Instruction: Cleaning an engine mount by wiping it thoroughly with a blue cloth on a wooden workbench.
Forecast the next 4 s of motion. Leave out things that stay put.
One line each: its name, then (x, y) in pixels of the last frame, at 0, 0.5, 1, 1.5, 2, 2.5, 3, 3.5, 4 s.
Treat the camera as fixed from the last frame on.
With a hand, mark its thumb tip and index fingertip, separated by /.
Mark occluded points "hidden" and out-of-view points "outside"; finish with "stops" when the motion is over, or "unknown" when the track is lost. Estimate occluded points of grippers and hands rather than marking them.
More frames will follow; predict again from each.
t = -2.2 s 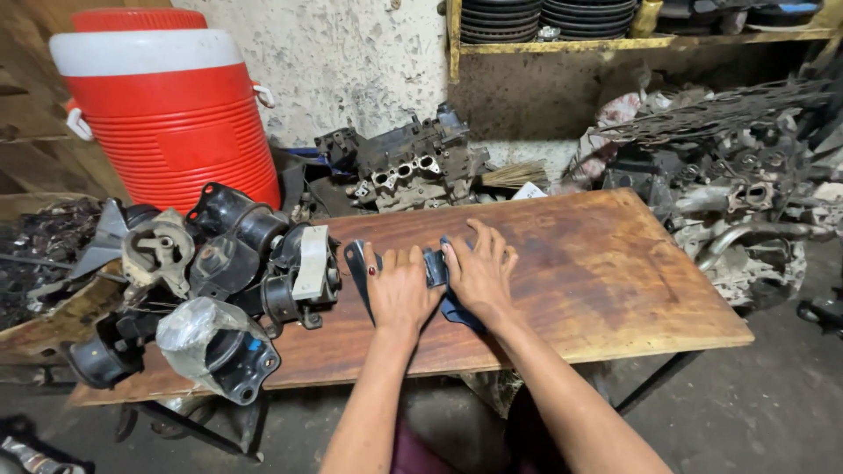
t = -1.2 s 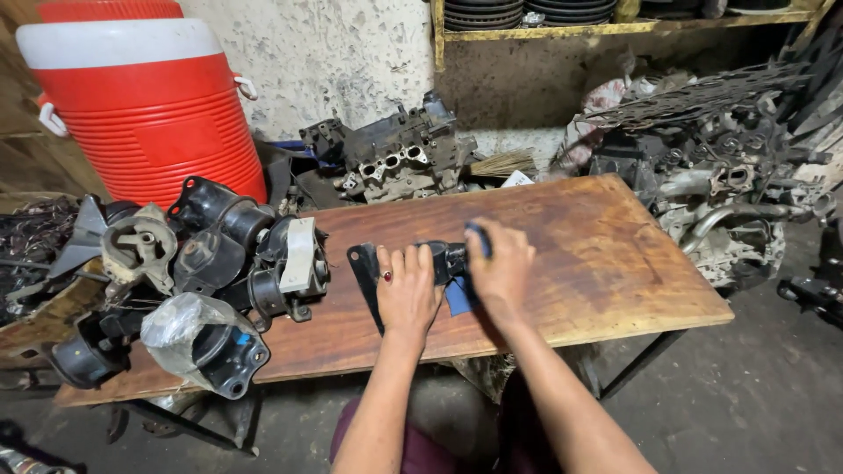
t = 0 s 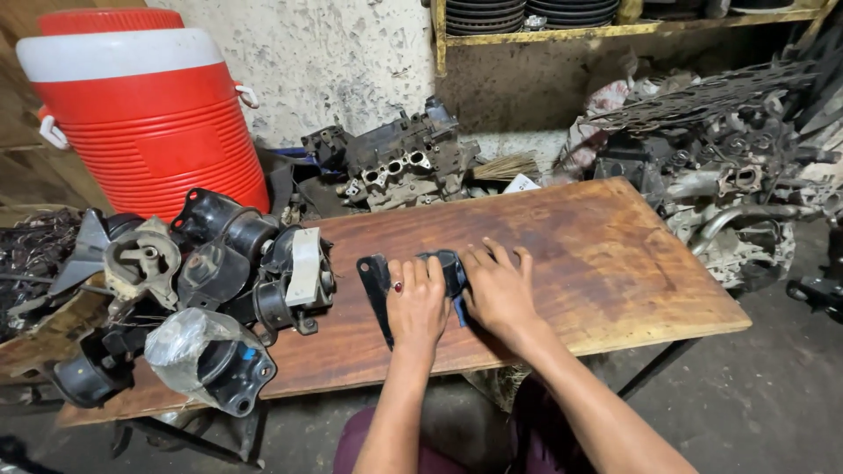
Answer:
black metal engine mount: (436, 273) (442, 274) (442, 272) (442, 274) (419, 267) (425, 256) (436, 257) (441, 252) (443, 248)
blue cloth: (460, 305) (464, 307) (478, 297) (503, 289) (537, 270) (471, 299) (491, 301) (490, 306) (492, 308)
left hand: (437, 289)/(431, 276) (436, 280)/(437, 276) (446, 290)/(435, 269) (420, 266)/(406, 278) (408, 260)/(387, 265) (442, 243)/(413, 247) (458, 243)/(429, 238) (462, 241)/(435, 234) (466, 240)/(438, 232)
right hand: (469, 292)/(463, 257) (476, 290)/(468, 261) (489, 280)/(477, 260) (511, 255)/(506, 238) (549, 202)/(556, 184) (456, 254)/(453, 236) (452, 263)/(465, 261) (459, 258)/(460, 244) (458, 257)/(461, 252)

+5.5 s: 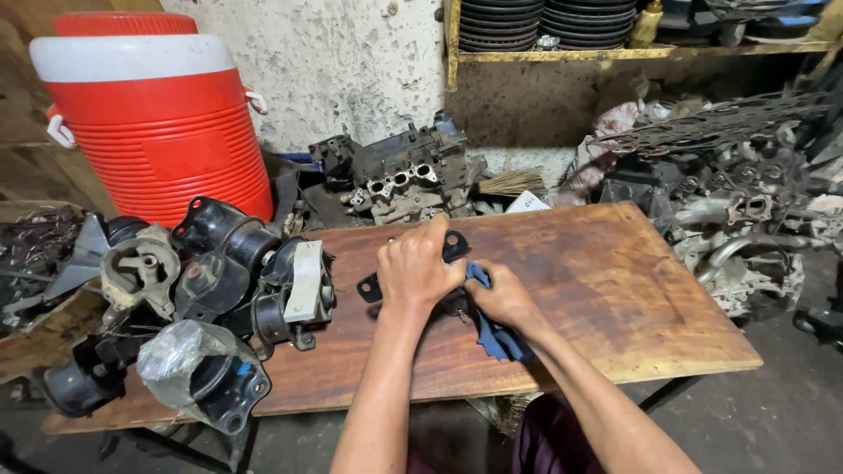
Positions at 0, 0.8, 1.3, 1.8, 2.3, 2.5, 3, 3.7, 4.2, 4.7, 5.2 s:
black metal engine mount: (441, 267) (441, 268) (437, 271) (438, 273) (415, 284) (412, 287) (424, 288) (420, 291) (417, 294) stops
blue cloth: (495, 330) (489, 331) (484, 334) (509, 326) (513, 324) (508, 328) (507, 323) (457, 297) (521, 317) (521, 321) (519, 324)
left hand: (465, 253)/(438, 242) (462, 253)/(438, 243) (458, 257)/(437, 245) (459, 259)/(436, 249) (400, 266)/(380, 265) (391, 274)/(371, 278) (396, 271)/(382, 281) (401, 279)/(387, 295) (402, 281)/(387, 297) (401, 277)/(386, 295) (378, 259)/(378, 285)
right hand: (464, 283)/(460, 276) (460, 278)/(462, 266) (463, 276)/(463, 265) (476, 280)/(471, 278) (511, 280)/(505, 259) (492, 294)/(488, 269) (502, 279)/(498, 254) (456, 293)/(442, 286) (433, 288)/(427, 276) (435, 296)/(433, 285) (429, 289)/(423, 279)

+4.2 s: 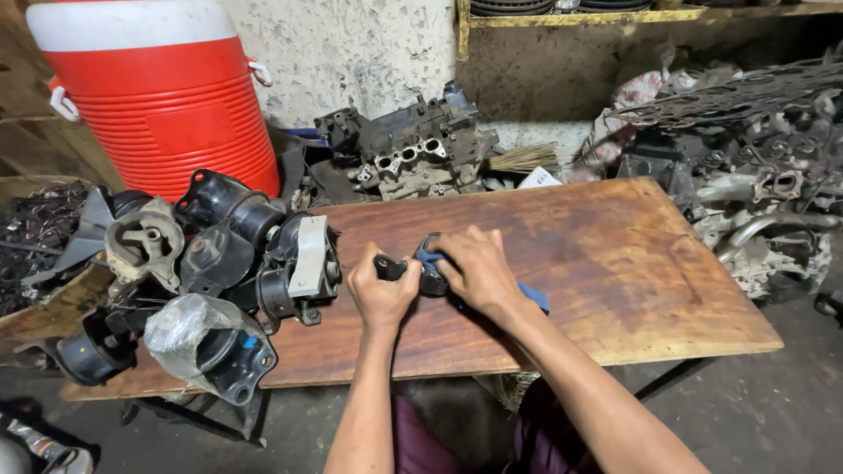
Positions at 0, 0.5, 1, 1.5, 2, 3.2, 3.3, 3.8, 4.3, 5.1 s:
black metal engine mount: (421, 270) (422, 268) (416, 269) (412, 269) (425, 258) (444, 258) (448, 260) (435, 258) (442, 257) (415, 266)
blue cloth: (528, 295) (529, 299) (526, 302) (532, 302) (491, 305) (469, 301) (472, 304) (469, 310) (465, 307) (501, 288)
left hand: (406, 257)/(391, 273) (406, 253)/(390, 271) (382, 234)/(382, 261) (369, 233)/(386, 264) (372, 238)/(395, 261) (359, 245)/(383, 265) (366, 247)/(388, 268) (361, 246)/(390, 267) (364, 244)/(387, 273) (395, 243)/(352, 242)
right hand: (438, 265)/(432, 253) (441, 273)/(439, 262) (434, 265)/(428, 256) (449, 263)/(439, 255) (405, 272)/(404, 261) (396, 235)/(395, 243) (407, 230)/(404, 241) (394, 257)/(394, 234) (403, 238)/(392, 252) (552, 248)/(557, 240)

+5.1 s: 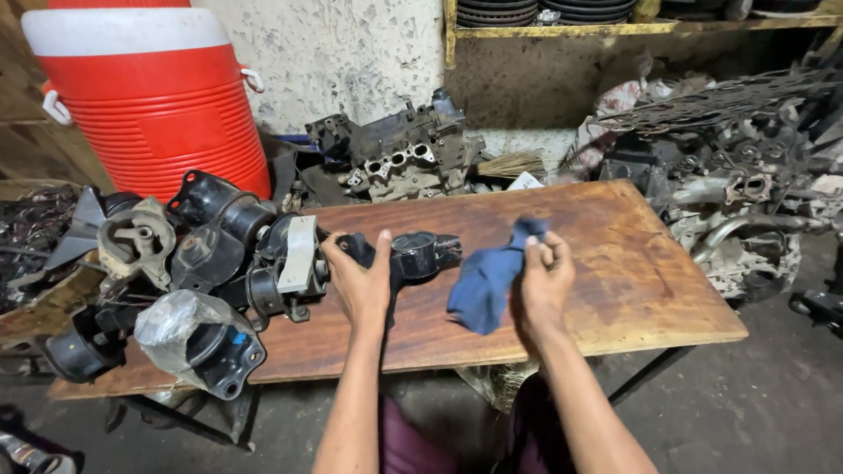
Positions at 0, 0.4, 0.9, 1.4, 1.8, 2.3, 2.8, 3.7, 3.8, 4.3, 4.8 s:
black metal engine mount: (404, 259) (406, 258) (419, 263) (418, 264) (416, 263) (413, 264) (417, 266) (417, 264) stops
blue cloth: (487, 282) (473, 285) (491, 285) (480, 293) (470, 295) (469, 299) (470, 300) (467, 298) (469, 299) (474, 301) (482, 304)
left hand: (385, 237)/(343, 237) (381, 247)/(343, 235) (400, 240)/(352, 220) (401, 240)/(370, 227) (397, 239)/(369, 228) (396, 240)/(367, 228) (401, 243)/(369, 227) (398, 242)/(370, 230) (398, 241)/(371, 229) (406, 240)/(377, 228) (406, 233)/(373, 221)
right hand: (535, 243)/(539, 235) (492, 231)/(491, 228) (509, 236)/(508, 239) (476, 246)/(478, 235) (480, 273)/(476, 260) (482, 274)/(482, 266) (479, 266)/(477, 258) (477, 267)/(477, 258) (479, 272)/(479, 263) (476, 242)/(475, 235) (496, 276)/(495, 270)

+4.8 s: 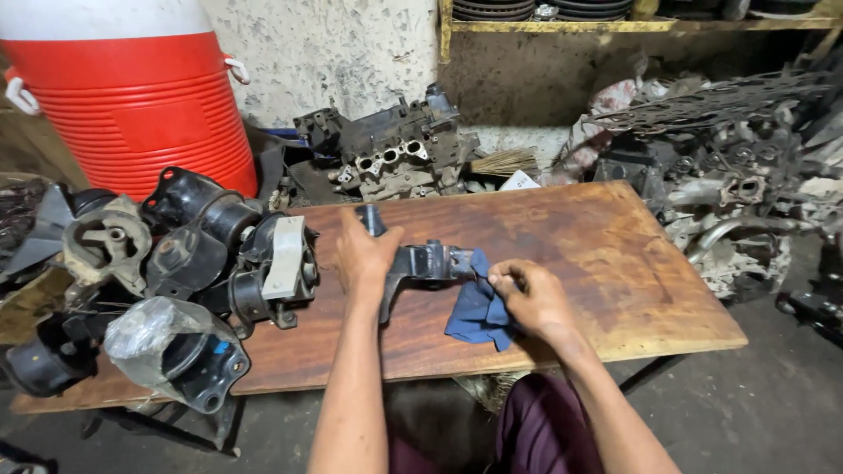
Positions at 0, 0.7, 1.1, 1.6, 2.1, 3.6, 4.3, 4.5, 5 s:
black metal engine mount: (415, 263) (409, 274) (417, 270) (431, 265) (418, 258) (452, 236) (441, 235) (446, 238) (452, 238)
blue cloth: (478, 309) (456, 324) (450, 324) (484, 305) (483, 292) (477, 285) (466, 295) (464, 294) (482, 282)
left hand: (400, 236)/(365, 222) (378, 237)/(347, 209) (456, 294)/(426, 249) (415, 234)/(425, 243) (370, 210)/(387, 221) (414, 165)/(408, 195) (392, 171)/(406, 183) (400, 170)/(413, 182) (413, 168)/(427, 184)
right hand: (492, 281)/(492, 275) (457, 298)/(456, 284) (452, 290)/(448, 274) (503, 258)/(517, 233) (509, 269)/(521, 228) (483, 249)/(479, 229) (459, 254)/(447, 244) (461, 256)/(448, 244) (488, 230)/(477, 227)

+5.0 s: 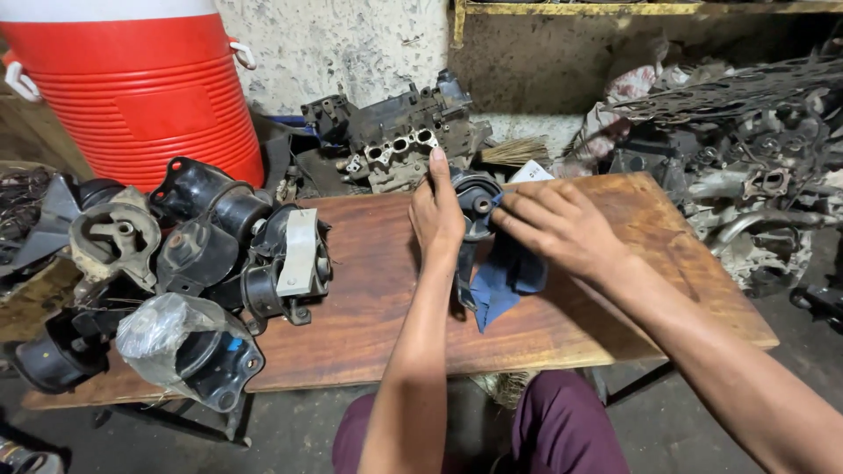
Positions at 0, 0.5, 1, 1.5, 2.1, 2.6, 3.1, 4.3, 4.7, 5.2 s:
black metal engine mount: (472, 228) (487, 220) (504, 227) (506, 223) (499, 238) (562, 247) (627, 226) (646, 194) stops
blue cloth: (503, 274) (491, 286) (513, 277) (497, 282) (523, 295) (575, 330) (594, 312) (600, 294) stops
left hand: (434, 154)/(445, 171) (451, 152)/(464, 168) (487, 158)/(484, 180) (482, 154)/(479, 172) (453, 172)/(473, 183) (513, 174)/(542, 193) (594, 179)/(592, 201) (624, 236)/(642, 228) (618, 237)/(635, 232) (619, 240)/(635, 232)
right hand: (510, 219)/(498, 217) (494, 250)/(479, 240) (546, 230)/(533, 229) (521, 251)/(506, 242) (524, 275)/(532, 251) (595, 282)/(581, 286) (640, 258)/(639, 258) (649, 227)/(675, 212) (646, 230)/(660, 227) (649, 226)/(660, 226)

